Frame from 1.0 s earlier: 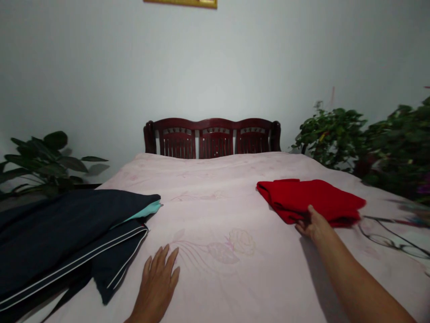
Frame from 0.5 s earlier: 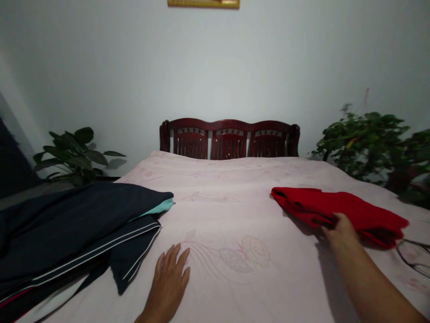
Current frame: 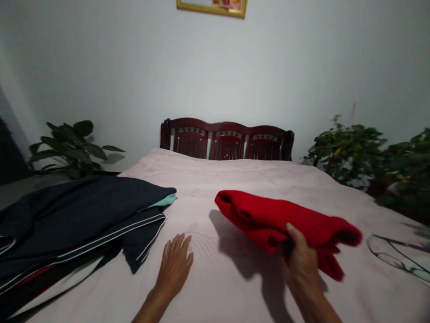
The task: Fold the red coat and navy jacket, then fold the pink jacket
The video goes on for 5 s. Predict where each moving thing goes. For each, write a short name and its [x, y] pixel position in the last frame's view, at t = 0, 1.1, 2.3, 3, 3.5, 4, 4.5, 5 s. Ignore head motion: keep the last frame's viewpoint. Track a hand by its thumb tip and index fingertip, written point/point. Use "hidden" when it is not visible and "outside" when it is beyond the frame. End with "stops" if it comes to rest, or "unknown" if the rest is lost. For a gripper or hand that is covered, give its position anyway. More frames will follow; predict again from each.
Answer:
red coat with mouse patches: [286, 223] [251, 224] [234, 251] [230, 238] [237, 239] [246, 244] stops
left hand: [187, 253]/[190, 238] [185, 252]/[190, 240] [185, 247]/[189, 237] [186, 246]/[192, 241] [188, 243]/[192, 236] [187, 258]/[195, 239] [184, 257]/[195, 240] [187, 262]/[193, 246]
right hand: [286, 223]/[290, 218] [264, 171]/[262, 170] [207, 214]/[201, 207] [231, 204]/[227, 205] [263, 206]/[263, 195] [287, 244]/[291, 232] [312, 259]/[312, 249] [313, 259]/[312, 250]

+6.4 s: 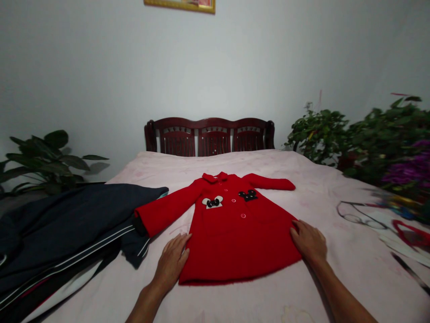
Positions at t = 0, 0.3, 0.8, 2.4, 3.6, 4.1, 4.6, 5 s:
red coat with mouse patches: [238, 224] [238, 224] [238, 224] [222, 220] hidden [56, 242] [62, 240] [69, 237]
left hand: [186, 249]/[191, 236] [186, 249]/[191, 236] [186, 249]/[191, 235] [214, 196]/[217, 206] unknown
right hand: [294, 226]/[294, 222] [294, 227]/[294, 221] [294, 227]/[294, 222] [219, 227]/[210, 216] [232, 247]/[224, 244] [232, 247]/[224, 246] [231, 246]/[224, 246] [234, 242]/[228, 233]

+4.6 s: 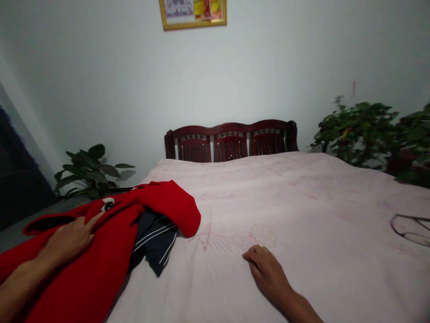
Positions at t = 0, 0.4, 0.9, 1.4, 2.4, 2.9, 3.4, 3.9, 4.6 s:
right hand: [253, 262]/[245, 260] [256, 257]/[249, 246] [264, 248]/[264, 235] unknown

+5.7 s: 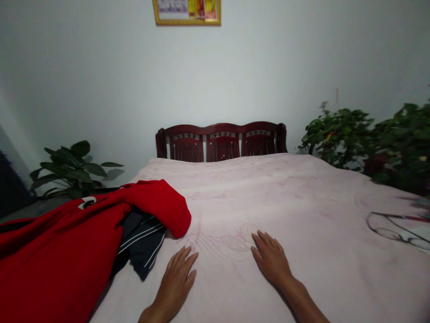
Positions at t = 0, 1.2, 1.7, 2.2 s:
red coat with mouse patches: [77, 247] [63, 244] [72, 241] [148, 237]
left hand: [189, 268]/[197, 254] [144, 203]/[143, 188] [135, 195]/[129, 199] [181, 162]/[184, 164]
right hand: [254, 247]/[253, 235] [254, 249]/[252, 237] [255, 249]/[250, 237] [238, 226]/[236, 218]

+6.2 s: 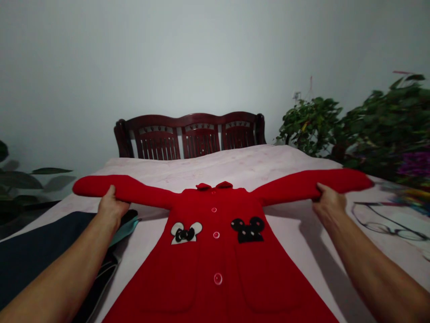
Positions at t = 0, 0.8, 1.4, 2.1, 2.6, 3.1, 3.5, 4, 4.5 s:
red coat with mouse patches: [217, 255] [218, 255] [210, 246] [210, 279] [209, 285] [208, 308] [209, 290] [208, 280] outside
left hand: [113, 185]/[120, 180] [194, 203]/[195, 197] [171, 191]/[166, 186] [160, 281]/[164, 256] outside/[90, 317] outside/[179, 297] outside [155, 312]/[174, 289] outside
right hand: [314, 184]/[319, 177] [260, 210]/[253, 204] [244, 185]/[246, 180] [244, 242]/[244, 225] [292, 284]/[294, 262] [256, 317]/[241, 292] outside [262, 299]/[241, 280] unknown

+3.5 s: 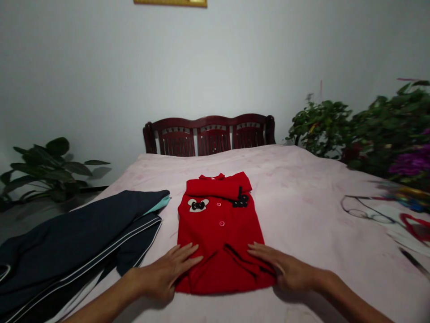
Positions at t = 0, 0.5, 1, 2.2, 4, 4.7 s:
red coat with mouse patches: [222, 231] [221, 225] [223, 252] [215, 219] [223, 221] hidden
left hand: [167, 289]/[201, 257] [192, 235]/[201, 228] [177, 251]/[178, 253] [185, 188]/[185, 186] [192, 224]/[194, 227] [188, 238]/[190, 233]
right hand: [276, 277]/[248, 253] [253, 235]/[241, 227] [271, 274]/[253, 271] [244, 191]/[245, 190] [250, 232]/[240, 236] unknown

